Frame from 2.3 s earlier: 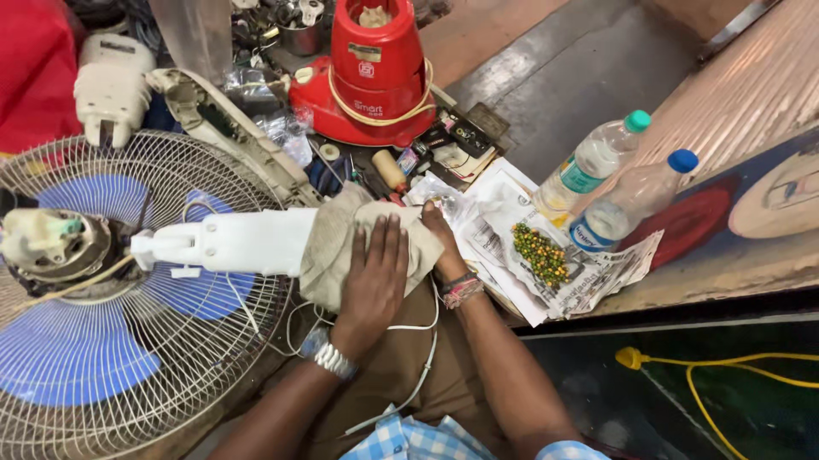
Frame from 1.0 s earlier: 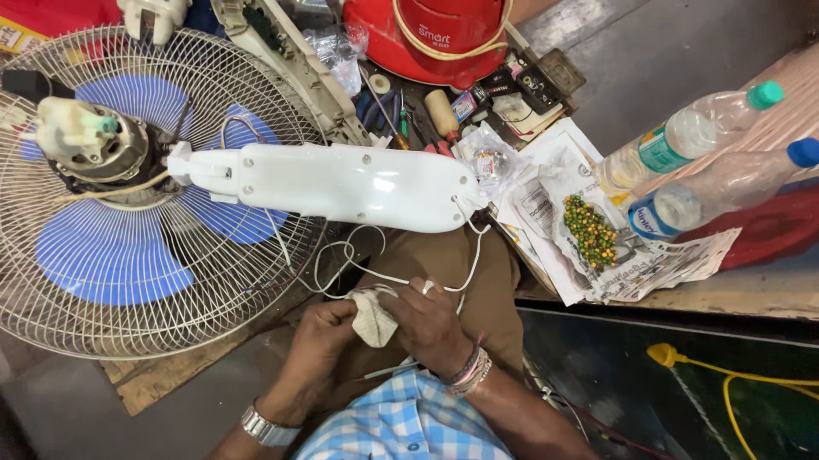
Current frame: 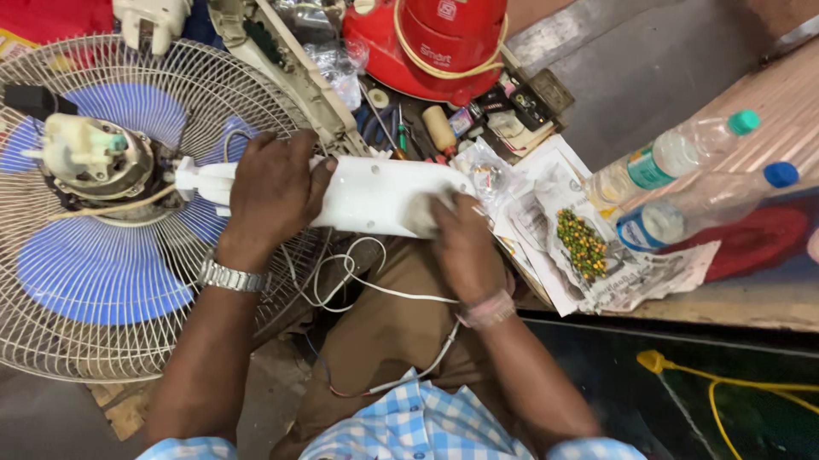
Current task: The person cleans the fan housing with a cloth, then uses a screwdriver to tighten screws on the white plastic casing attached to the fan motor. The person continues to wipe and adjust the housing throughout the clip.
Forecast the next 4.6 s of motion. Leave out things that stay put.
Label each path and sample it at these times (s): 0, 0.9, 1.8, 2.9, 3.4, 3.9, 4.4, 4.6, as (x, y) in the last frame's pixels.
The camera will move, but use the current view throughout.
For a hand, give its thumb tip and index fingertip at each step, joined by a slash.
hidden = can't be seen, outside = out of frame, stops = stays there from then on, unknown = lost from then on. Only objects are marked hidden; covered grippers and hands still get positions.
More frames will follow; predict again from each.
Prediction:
beige cleaning cloth: (425, 213) (424, 234) (430, 188) (405, 306) (382, 281) (300, 192) (269, 247) (260, 191)
left hand: (333, 164)/(315, 142) (328, 160)/(307, 150) (325, 159)/(307, 148) (396, 323)/(382, 252) (381, 319)/(353, 266) (297, 208)/(276, 150) (253, 256)/(259, 231) (266, 214)/(228, 165)
right hand: (442, 234)/(431, 198) (450, 246)/(446, 219) (432, 204)/(433, 190) (404, 334)/(388, 295) (407, 300)/(409, 243) (362, 364)/(341, 326) (359, 373)/(341, 352) (355, 377)/(336, 357)

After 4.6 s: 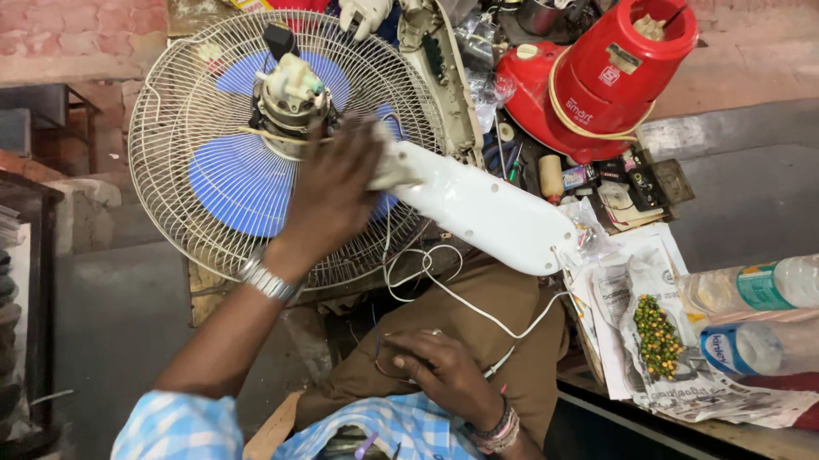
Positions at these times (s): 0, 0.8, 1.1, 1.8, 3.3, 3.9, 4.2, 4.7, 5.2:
beige cleaning cloth: (390, 169) (353, 191) (388, 170) (304, 181) (329, 212) stops
left hand: (384, 191)/(379, 138) (342, 191)/(335, 175) (371, 179)/(376, 146) (308, 217)/(295, 188) (310, 187)/(297, 200) (314, 188)/(301, 199) stops
right hand: (399, 363)/(388, 338) (400, 369)/(392, 344) (390, 371)/(380, 347) (490, 304)/(502, 279) (482, 288)/(486, 276) (425, 237)/(425, 228) (419, 243)/(420, 229) (431, 238)/(435, 214) (440, 235)/(436, 212)

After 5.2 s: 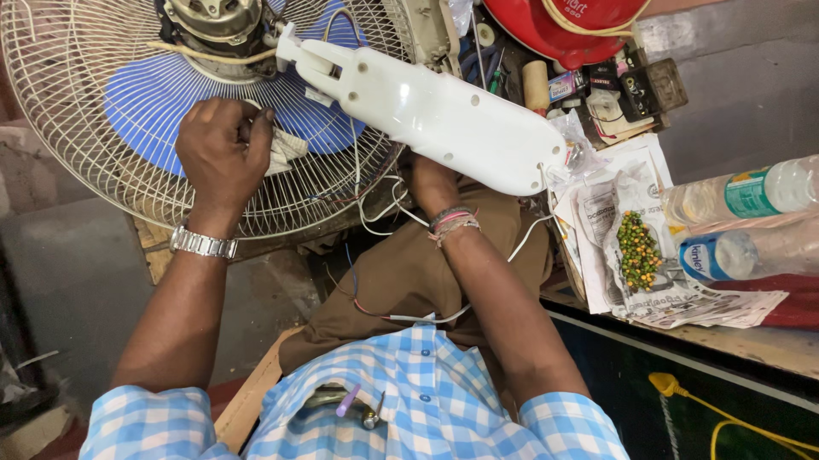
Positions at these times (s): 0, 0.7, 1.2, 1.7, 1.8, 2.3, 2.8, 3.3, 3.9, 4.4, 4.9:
white plastic fan housing: (427, 114) (427, 114) (437, 117) (435, 151) (439, 147) (432, 145) (417, 141) (420, 139) (402, 145) (406, 148) (406, 151)
left hand: (270, 112)/(253, 125) (264, 116)/(251, 129) (261, 104)/(232, 82) (303, 106)/(261, 61) (318, 107)/(287, 62) (290, 87)/(289, 57) (303, 102)/(297, 81) (315, 116)/(308, 89) (308, 114)/(301, 90) stops
right hand: (417, 163)/(411, 137) (505, 182)/(501, 175) (591, 125)/(580, 122) (585, 191)/(580, 183) (592, 180)/(584, 174) (537, 117)/(533, 106) (516, 98)/(515, 90) (577, 143)/(576, 134) (328, 63)/(319, 55) (333, 77)/(327, 70) (330, 76)/(322, 69)

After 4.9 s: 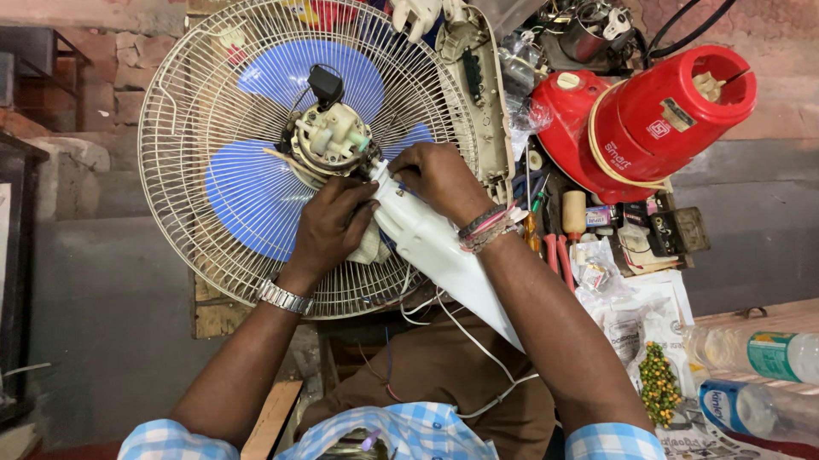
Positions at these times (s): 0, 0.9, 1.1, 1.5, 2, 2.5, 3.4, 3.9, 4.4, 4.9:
white plastic fan housing: (461, 264) (455, 262) (455, 272) (458, 276) (458, 271) (464, 267) (476, 269) stops
orange-handled screwdriver: (530, 212) (530, 212) (530, 212) (530, 212) (530, 212) (530, 212) (528, 213) (537, 199) (586, 117) (480, 118)
right hand: (397, 176)/(391, 169) (389, 180)/(390, 174) (379, 177)/(385, 172) (379, 173)/(381, 170) (385, 176)/(399, 174) (385, 177)/(395, 173) (521, 239)/(539, 232) (532, 227)/(560, 219) (629, 96)/(696, 46) (513, 78)/(552, 27)

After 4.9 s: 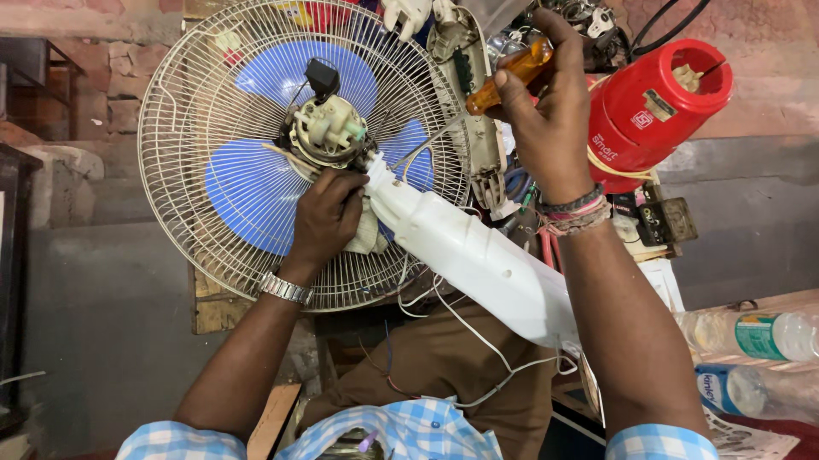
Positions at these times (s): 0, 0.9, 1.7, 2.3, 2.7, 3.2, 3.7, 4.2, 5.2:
orange-handled screwdriver: (471, 107) (465, 98) (445, 73) (451, 78) (456, 79) (444, 70) (444, 71) (542, 128) (585, 161)
right hand: (501, 72)/(537, 21) (483, 63)/(517, 17) (456, 42)/(455, 19) (464, 44)/(482, 8) (468, 46)/(487, 1) (455, 36)/(465, 8) (449, 35)/(465, 12) (555, 104)/(587, 67) (606, 174)/(633, 166)

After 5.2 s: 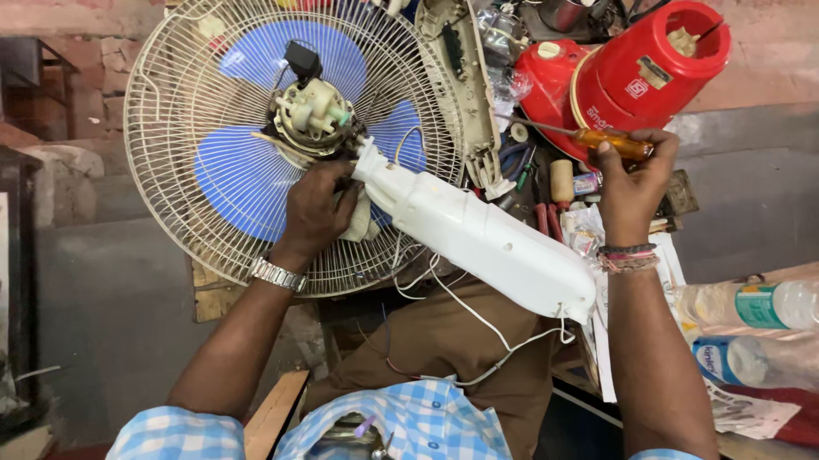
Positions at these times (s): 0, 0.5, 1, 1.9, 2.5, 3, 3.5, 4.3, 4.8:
beige cleaning cloth: (361, 221) (361, 221) (335, 178) (434, 174) (455, 182) (427, 106) (451, 153) (469, 177) (512, 194)
white plastic fan housing: (476, 234) (475, 231) (462, 233) (458, 238) (456, 238) (456, 237) (459, 239) (443, 232) (446, 227)
orange-handled screwdriver: (578, 134) (523, 182) stops
left hand: (360, 187)/(349, 169) (355, 181)/(345, 157) (320, 167)/(317, 154) (423, 198)/(423, 186) (449, 198)/(432, 202) (395, 76)/(404, 79) (439, 216)/(431, 192) (438, 240)/(457, 228) (474, 223)/(481, 214)
right hand: (602, 148)/(630, 138) (540, 219)/(535, 201) (566, 236)/(580, 214) (561, 265)/(587, 244) (552, 262)/(575, 245) (552, 259)/(576, 241) (551, 263)/(575, 245) (588, 274)/(624, 259) (601, 263)/(628, 244)

